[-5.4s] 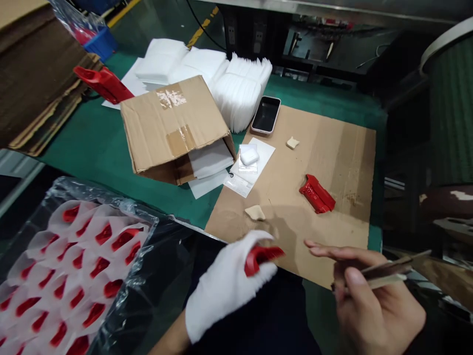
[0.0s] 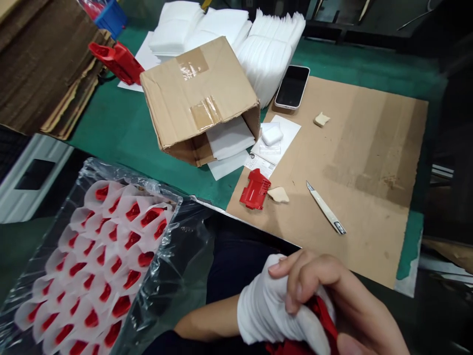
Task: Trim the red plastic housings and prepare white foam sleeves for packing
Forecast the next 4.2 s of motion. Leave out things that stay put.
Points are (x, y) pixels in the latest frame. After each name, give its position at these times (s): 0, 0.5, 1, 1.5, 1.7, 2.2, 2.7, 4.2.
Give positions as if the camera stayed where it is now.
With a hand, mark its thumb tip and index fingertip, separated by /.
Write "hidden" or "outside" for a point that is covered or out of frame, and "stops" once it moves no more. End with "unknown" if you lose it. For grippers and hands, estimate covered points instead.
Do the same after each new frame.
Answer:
flat red plastic cover: (255, 189) (255, 189) (255, 189) (249, 190) (251, 189) (279, 201) (294, 196) (341, 189)
hollow red plastic housing: (314, 327) (294, 313) (275, 300) (256, 288) (258, 285) (276, 288) (297, 258) (271, 238)
right hand: (341, 334)/(297, 304) (334, 295)/(309, 292) (321, 247)/(301, 251) (249, 211)/(257, 182) (253, 205)/(260, 179) (277, 220)/(302, 189) (288, 216)/(306, 192) (326, 203)/(369, 184)

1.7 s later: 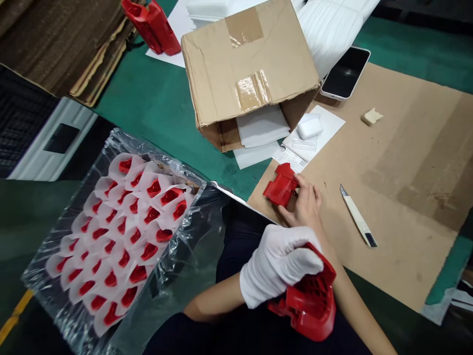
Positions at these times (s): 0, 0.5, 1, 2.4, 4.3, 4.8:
flat red plastic cover: (282, 185) (318, 203) (333, 200) (386, 200) stops
hollow red plastic housing: (309, 297) (331, 304) (358, 275) (306, 242) hidden (306, 234)
left hand: (318, 255)/(312, 270) (353, 262)/(330, 277) (369, 224)/(346, 250) (306, 197)/(299, 221) unknown
right hand: (277, 202)/(291, 176) (307, 222)/(342, 193) (317, 220)/(343, 197) (360, 212)/(417, 199) unknown

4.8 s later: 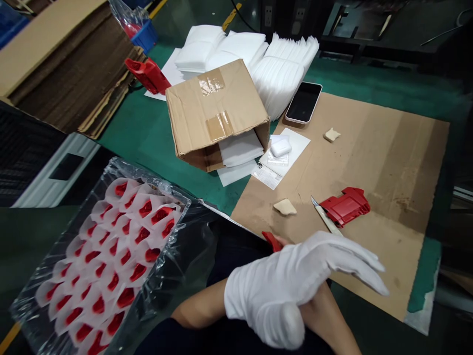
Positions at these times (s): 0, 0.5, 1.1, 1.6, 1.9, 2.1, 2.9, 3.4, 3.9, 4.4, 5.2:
flat red plastic cover: (345, 206) (345, 206) (345, 206) (345, 206) (345, 206) (345, 206) (345, 206) (345, 206) (345, 206) (349, 212) (293, 251)
hollow red plastic housing: (275, 243) (326, 263) (321, 266) (312, 234) (305, 249) (308, 251) (328, 263) (316, 266) (280, 232) (273, 234) hidden
right hand: (273, 277)/(268, 247) (329, 300)/(316, 231) (316, 287)/(307, 230) (291, 268)/(302, 228) (297, 247)/(294, 223) unknown

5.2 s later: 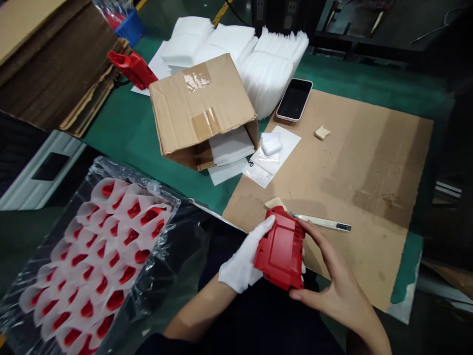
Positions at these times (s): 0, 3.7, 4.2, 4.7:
flat red plastic cover: (281, 249) (301, 233) (297, 243) (295, 255)
hollow red plastic housing: hidden (290, 228) (283, 238) (282, 247)
left hand: (270, 213)/(303, 234) (292, 203)/(302, 204) (280, 206)/(298, 212) (275, 215)/(291, 220)

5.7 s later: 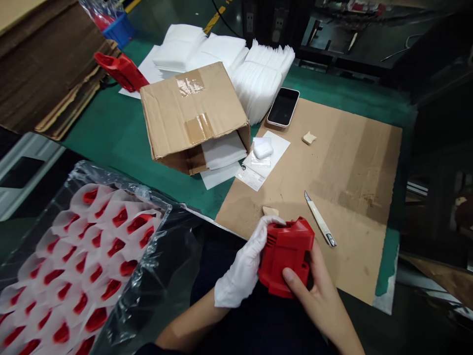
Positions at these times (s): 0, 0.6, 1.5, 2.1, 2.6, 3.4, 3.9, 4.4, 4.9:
flat red plastic cover: (287, 256) (290, 251) (283, 261) (278, 268) (265, 247) (275, 279) (271, 258) (267, 240) (301, 260)
hollow red plastic housing: (273, 252) (278, 248) (271, 266) (267, 278) (253, 251) (264, 289) (270, 280) (277, 270) (286, 258)
left hand: (264, 225)/(283, 226) (273, 223)/(287, 225) (297, 235)/(340, 262) (251, 209)/(286, 226) (342, 309)/(384, 327) (293, 224)/(328, 248) unknown
right hand: (284, 263)/(295, 223) (292, 250)/(292, 225) unknown

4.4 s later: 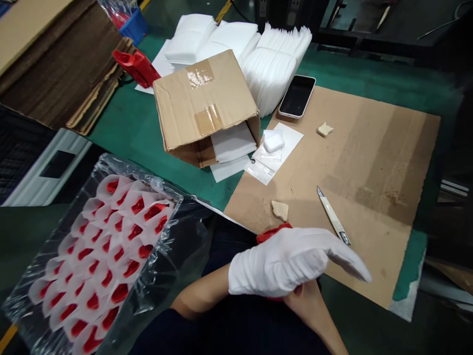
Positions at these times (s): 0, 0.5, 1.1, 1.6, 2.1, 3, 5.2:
flat red plastic cover: (275, 234) (311, 254) (307, 245) (305, 243) (302, 241) (291, 255) hidden
hollow red plastic housing: (285, 263) (294, 251) (293, 240) (291, 238) (288, 233) (281, 267) hidden
left hand: (347, 261)/(371, 288) (298, 226)/(314, 205) (291, 223)/(304, 205) (293, 226)/(300, 203) (316, 240)/(298, 191) (319, 252)/(314, 223) unknown
right hand: (271, 271)/(276, 240) (338, 268)/(325, 221) (342, 247)/(320, 215) (343, 243)/(317, 214) (332, 244)/(314, 218) (319, 262)/(303, 225) unknown

